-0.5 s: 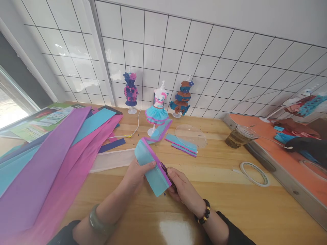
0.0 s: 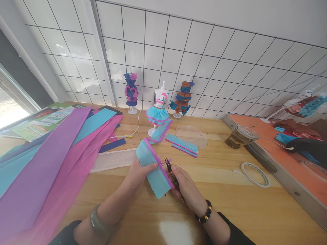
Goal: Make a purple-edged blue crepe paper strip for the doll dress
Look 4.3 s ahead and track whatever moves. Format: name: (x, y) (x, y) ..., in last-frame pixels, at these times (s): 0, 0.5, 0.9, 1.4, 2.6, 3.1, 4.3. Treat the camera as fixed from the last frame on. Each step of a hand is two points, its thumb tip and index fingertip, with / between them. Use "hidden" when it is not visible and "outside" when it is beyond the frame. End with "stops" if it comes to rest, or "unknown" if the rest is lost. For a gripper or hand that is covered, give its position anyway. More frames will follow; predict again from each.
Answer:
blue crepe paper strip with purple edge: (154, 169) (154, 170) (155, 173) (158, 175) (154, 171) (155, 171) (157, 173)
small black thread snips: (172, 174) (185, 164) (177, 168) (176, 169) (169, 177) (169, 177) (168, 172)
left hand: (159, 163)/(158, 157) (161, 165)/(159, 159) (163, 169)/(163, 164) (162, 168)/(161, 162) (161, 164)/(160, 157) (164, 165)/(163, 156) (164, 167)/(163, 159)
right hand: (172, 165)/(170, 178) (176, 164)/(177, 160) (167, 172)/(170, 165) (165, 172)/(169, 166) (169, 169)/(170, 183) (169, 168)/(169, 181) (169, 167)/(165, 178)

